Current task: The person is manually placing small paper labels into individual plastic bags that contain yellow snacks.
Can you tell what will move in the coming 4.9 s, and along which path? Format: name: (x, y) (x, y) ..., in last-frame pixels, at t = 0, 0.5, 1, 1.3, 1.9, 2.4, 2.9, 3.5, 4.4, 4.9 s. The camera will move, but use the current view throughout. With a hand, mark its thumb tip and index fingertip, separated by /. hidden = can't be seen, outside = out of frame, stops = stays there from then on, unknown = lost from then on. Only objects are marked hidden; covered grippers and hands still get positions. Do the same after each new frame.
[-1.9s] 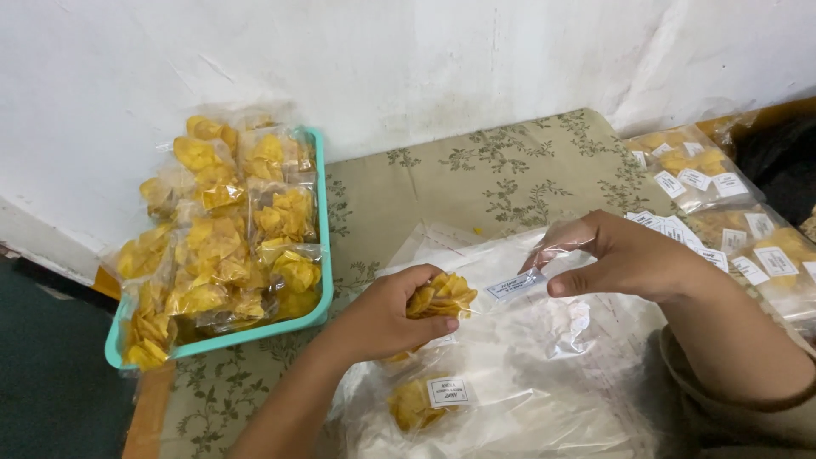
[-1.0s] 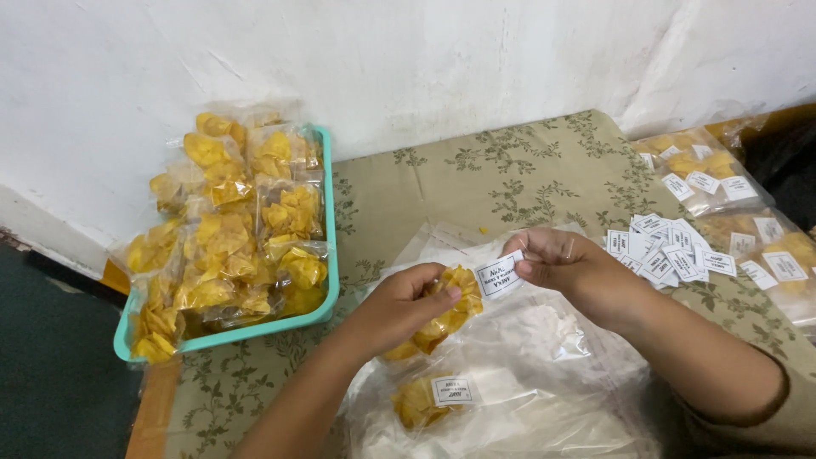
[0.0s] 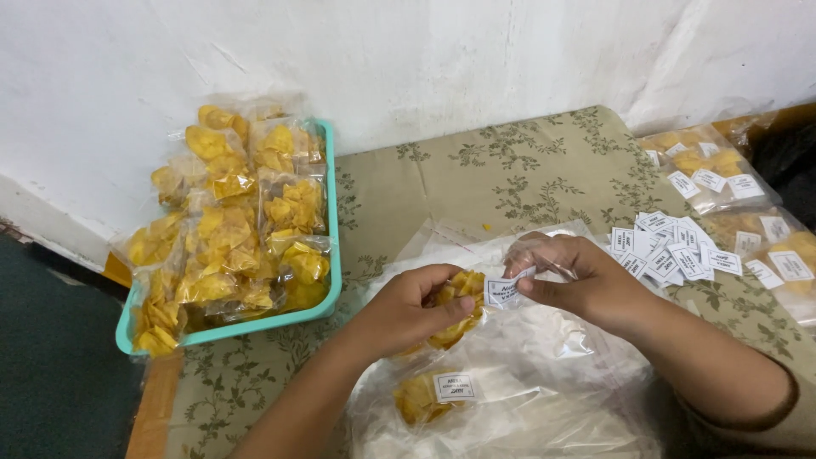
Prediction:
small clear bag of yellow chips: (456, 303) (457, 306) (459, 305) (462, 307) (480, 292) (485, 313) (472, 323) (476, 349) (520, 329) (528, 311)
small white printed paper label: (505, 289) (492, 292) (485, 297) (482, 303) (491, 297) (488, 319) (476, 320) (482, 347) (536, 307) (535, 284)
left hand: (468, 305)/(475, 288) (473, 307)/(478, 291) (469, 304)/(474, 289) (474, 312)/(480, 293) (486, 315)/(489, 271) (476, 278)/(466, 285) (459, 267)/(451, 280) (484, 305)/(458, 260) (477, 291)/(474, 287) (530, 341)/(522, 275)
right hand: (515, 283)/(508, 286) (510, 283)/(506, 269) (514, 279)/(496, 266) (500, 297)/(500, 281) (524, 262)/(520, 257) (529, 254)/(535, 278) (514, 274)/(520, 290) (485, 349)/(481, 311) (551, 276)/(536, 263) (551, 245)/(540, 250)

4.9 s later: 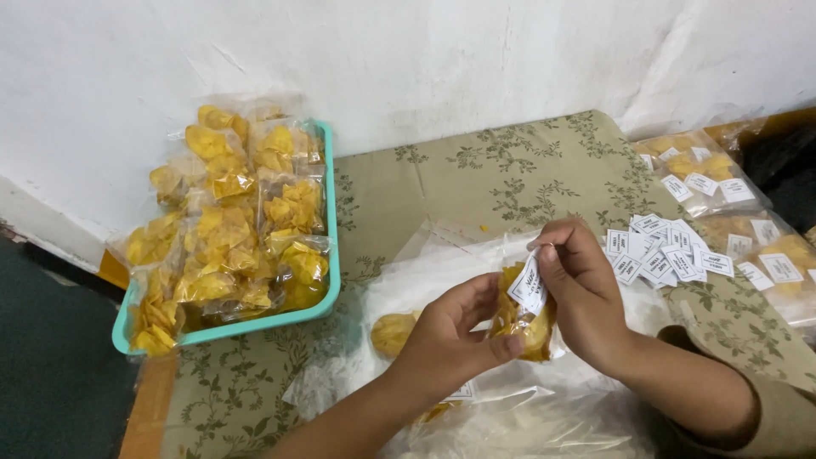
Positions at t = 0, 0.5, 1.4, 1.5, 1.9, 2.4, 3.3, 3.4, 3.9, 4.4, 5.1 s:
small clear bag of yellow chips: (524, 312) (507, 322) (615, 301) (584, 293) (531, 318) (452, 302) (425, 286) (423, 285) (418, 284) (414, 280) hidden
small white printed paper label: (530, 286) (531, 325) (637, 282) (606, 273) (549, 293) (472, 295) (441, 277) (439, 277) (430, 278) (416, 273) hidden
large clear plastic bag: (513, 356) (513, 356) (513, 356) (512, 354) (508, 352) (506, 348) (496, 342) stops
left hand: (525, 341)/(518, 277) (494, 339)/(510, 277) (440, 275)/(438, 265) (432, 269)/(430, 261) (415, 275)/(413, 282) (419, 272)/(423, 277) (418, 263)/(413, 256) (421, 268)/(416, 255) (418, 267)/(416, 260) (417, 269)/(416, 260) (418, 266)/(419, 254)
right hand: (546, 248)/(536, 252) (534, 308)/(510, 280) (642, 270)/(625, 273) (612, 273)/(594, 285) (545, 280)/(581, 281) (485, 289)/(468, 283) (448, 298)/(456, 274) (452, 301)/(455, 263) (455, 311)/(443, 295) (458, 300)/(445, 281) (454, 320)/(435, 299)

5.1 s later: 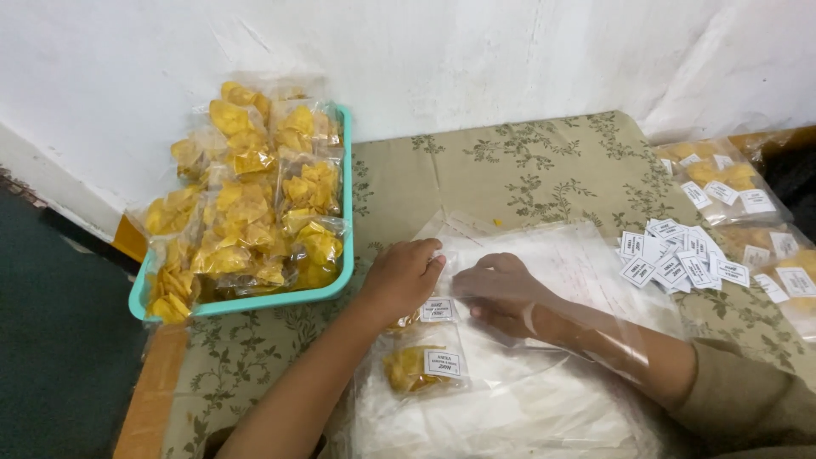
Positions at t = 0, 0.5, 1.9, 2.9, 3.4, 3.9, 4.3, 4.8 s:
small clear bag of yellow chips: (318, 241) (318, 241) (394, 233) (475, 324) (471, 311) (460, 304) (460, 292) (461, 293)
left hand: (438, 255)/(439, 244) (445, 267)/(438, 250) (335, 208)/(331, 219) (499, 289)/(493, 287) (494, 294)/(491, 278) (487, 295)/(458, 305) (488, 296)/(452, 283) (489, 303)/(457, 277)
right hand: (469, 312)/(451, 290) (543, 298)/(515, 279) (674, 255)/(632, 226) (521, 296)/(486, 275) (588, 202)/(541, 186) (597, 198)/(594, 197) (614, 192)/(611, 190) (645, 170)/(569, 231)

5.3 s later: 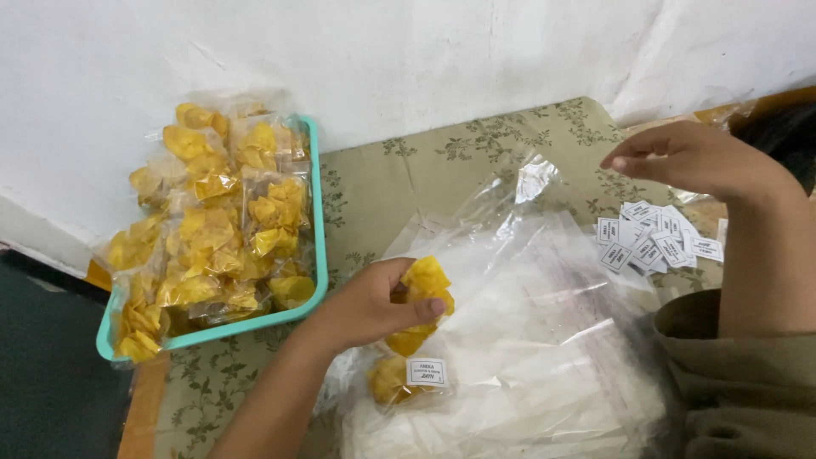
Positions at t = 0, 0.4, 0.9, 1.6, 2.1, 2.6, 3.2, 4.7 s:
small clear bag of yellow chips: (427, 296) (425, 287) (430, 293) (435, 303) (434, 304) (435, 307) stops
small white printed paper label: hidden hidden (609, 157) (514, 249) (498, 268) (477, 276) (468, 290) (455, 301)
left hand: (446, 302)/(431, 301) (441, 306)/(434, 266) (445, 319)/(435, 270) (449, 337)/(442, 284) (446, 340)/(435, 294) (451, 339)/(439, 298) (451, 336)/(441, 299) (448, 354)/(441, 300)
right hand: (620, 167)/(605, 172) (608, 240)/(622, 222) (619, 160)/(622, 147) (595, 182)/(546, 242) (513, 276)/(502, 262) (492, 287)/(493, 269) (489, 277)/(479, 277) (473, 285)/(471, 279)

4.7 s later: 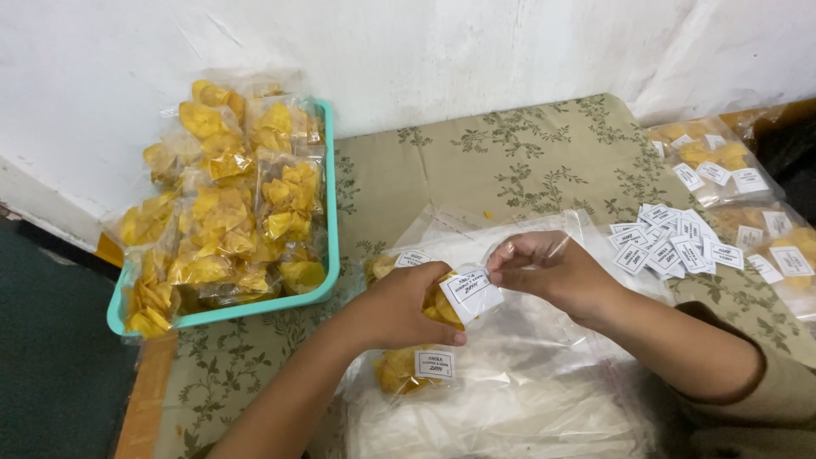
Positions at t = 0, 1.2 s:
small clear bag of yellow chips: (450, 301) (497, 300)
small white printed paper label: (472, 292) (492, 300)
left hand: (464, 345)/(457, 290) (474, 274)/(476, 260)
right hand: (491, 278)/(488, 271) (516, 267)/(518, 265)

